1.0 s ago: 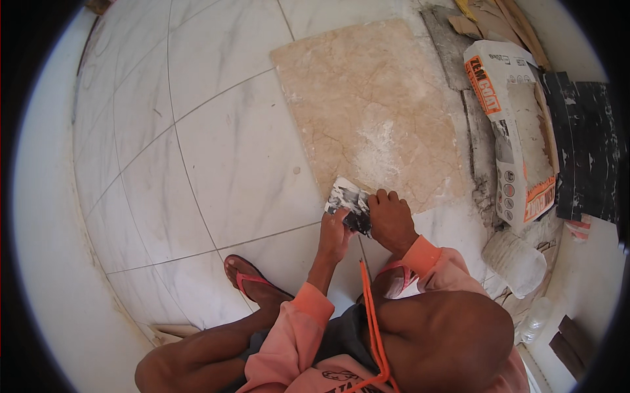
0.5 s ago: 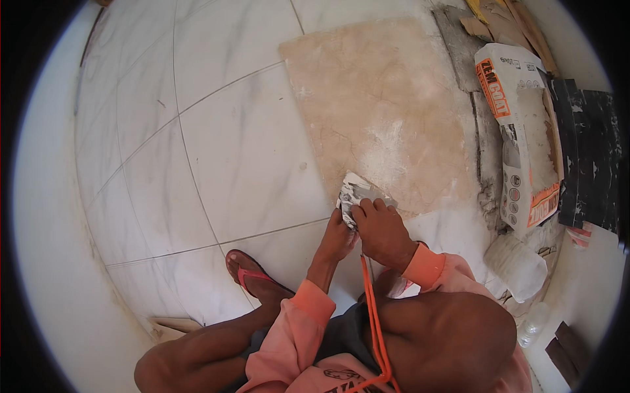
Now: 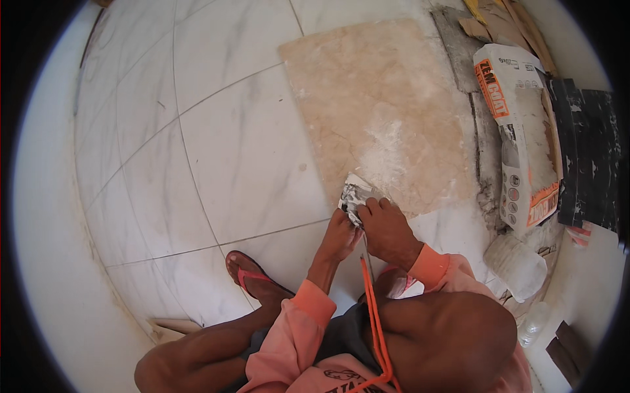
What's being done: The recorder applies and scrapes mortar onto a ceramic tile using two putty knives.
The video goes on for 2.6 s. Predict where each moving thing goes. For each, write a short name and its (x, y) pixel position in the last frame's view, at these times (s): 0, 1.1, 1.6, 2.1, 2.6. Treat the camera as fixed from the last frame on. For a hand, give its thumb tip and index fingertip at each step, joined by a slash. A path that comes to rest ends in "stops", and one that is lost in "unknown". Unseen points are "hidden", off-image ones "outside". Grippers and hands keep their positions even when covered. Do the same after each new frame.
right hand: (370, 232)/(366, 214) (378, 236)/(373, 221) (380, 235)/(375, 218) (376, 234)/(372, 219) (368, 220)/(366, 197)

